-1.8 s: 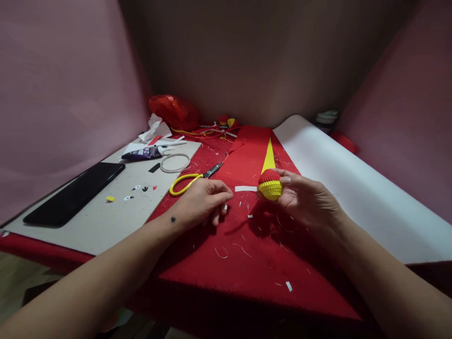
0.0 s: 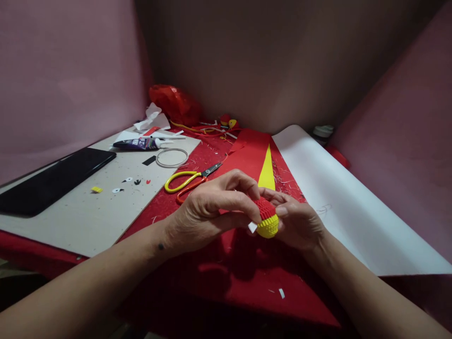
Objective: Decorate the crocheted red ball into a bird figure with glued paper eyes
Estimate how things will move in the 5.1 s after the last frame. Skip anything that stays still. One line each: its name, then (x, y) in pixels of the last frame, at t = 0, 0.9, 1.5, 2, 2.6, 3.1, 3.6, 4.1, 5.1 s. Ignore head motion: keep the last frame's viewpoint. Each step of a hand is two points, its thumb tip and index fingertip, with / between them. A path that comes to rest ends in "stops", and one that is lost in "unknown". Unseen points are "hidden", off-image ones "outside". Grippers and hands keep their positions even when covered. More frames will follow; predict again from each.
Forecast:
red and yellow crocheted ball: (266, 218) (263, 221) (260, 220) (256, 217) (255, 215) (254, 215) (255, 215) (278, 196) (277, 189)
small white paper strip: (252, 226) (260, 225) hidden hidden (237, 206) stops
left hand: (257, 218)/(265, 228) (261, 222)/(272, 227) (262, 223)/(266, 212) (256, 222)/(257, 203) (255, 222)/(256, 202) (258, 222)/(256, 203) (258, 221)/(256, 201) (262, 189)/(256, 181) (269, 186)/(261, 186)
right hand: (274, 214)/(253, 192) (269, 218)/(254, 195) (268, 219)/(255, 192) (264, 220)/(256, 194) (260, 219)/(254, 194) (256, 219)/(251, 194) (256, 219)/(253, 196) (290, 194)/(272, 176) (288, 190)/(276, 170)

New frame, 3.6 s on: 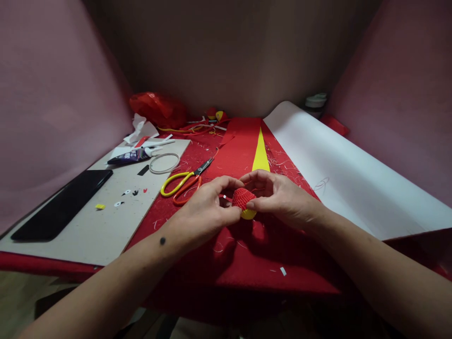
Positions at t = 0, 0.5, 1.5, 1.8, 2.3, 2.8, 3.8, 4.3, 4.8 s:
red and yellow crocheted ball: (244, 203) (263, 182) (259, 174) (261, 166) (262, 166) (258, 170) (250, 180) stops
left hand: (247, 209)/(246, 190) (241, 178)/(238, 171) (247, 174)/(241, 175) (264, 193)/(261, 191) (269, 197)/(267, 201) (240, 173)/(231, 165) (254, 182)/(244, 170) stops
right hand: (245, 207)/(241, 186) (271, 178)/(255, 162) (270, 173)/(259, 155) (273, 165)/(272, 148) (272, 167)/(273, 148) (267, 173)/(269, 153) (254, 185)/(255, 165) stops

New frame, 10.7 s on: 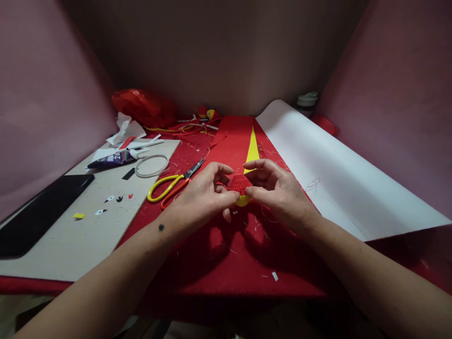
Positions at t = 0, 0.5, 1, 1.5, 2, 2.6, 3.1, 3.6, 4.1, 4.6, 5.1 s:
red and yellow crocheted ball: (241, 189) (242, 189) (241, 189) (241, 187) (255, 177) (257, 179) (245, 182) (243, 182) (242, 183) stops
left hand: (244, 196)/(234, 176) (244, 193)/(235, 176) (244, 196)/(235, 176) (243, 194)/(236, 175) (237, 186)/(230, 171) (237, 182)/(231, 176) (238, 181)/(232, 177) (245, 184)/(233, 178) (244, 186)/(236, 183) (240, 189)/(235, 185) (241, 191)/(236, 187)
right hand: (244, 191)/(245, 170) (247, 191)/(246, 171) (245, 191)/(246, 170) (248, 186)/(248, 167) (265, 172)/(255, 167) (265, 173)/(251, 167) (254, 180)/(254, 161) (248, 184)/(254, 164) (246, 186)/(253, 166) (243, 187)/(250, 167) (243, 188)/(250, 169)

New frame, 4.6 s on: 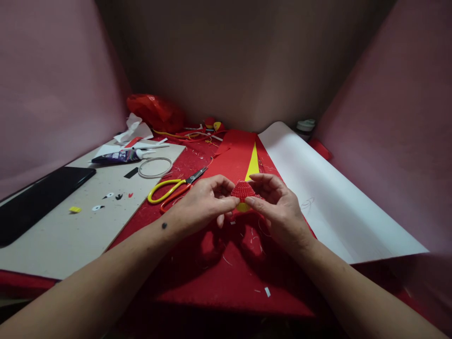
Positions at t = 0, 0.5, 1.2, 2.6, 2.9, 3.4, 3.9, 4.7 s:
left hand: (242, 200)/(237, 196) (244, 201)/(238, 197) (242, 202)/(238, 198) (239, 205)/(237, 199) (240, 205)/(238, 199) (241, 204)/(237, 195) (231, 217)/(231, 206) (134, 219)/(136, 220)

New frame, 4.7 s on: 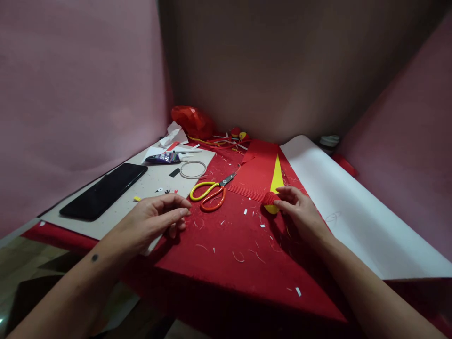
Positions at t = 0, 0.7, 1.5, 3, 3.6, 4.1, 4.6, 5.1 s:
dark glue tube: (165, 157) (165, 157) (165, 157) (163, 155) (201, 175) (211, 190) (176, 194) (168, 201)
white glue cap: (189, 154) (189, 154) (189, 154) (188, 151) (230, 151) (254, 180) (232, 186) (224, 206)
left hand: (191, 210)/(188, 211) (188, 209)/(186, 211) (147, 185)/(147, 183) (162, 159)/(160, 153) (200, 192)/(200, 188) (203, 201)/(199, 180) (188, 186)/(192, 187) (173, 189)/(167, 198)
right hand: (274, 199)/(276, 192) (273, 200)/(275, 195) (291, 201)/(298, 174) (220, 207)/(212, 208) (218, 193)/(224, 180) (234, 186)/(234, 188) (217, 204)/(219, 195) (227, 199)/(223, 216)

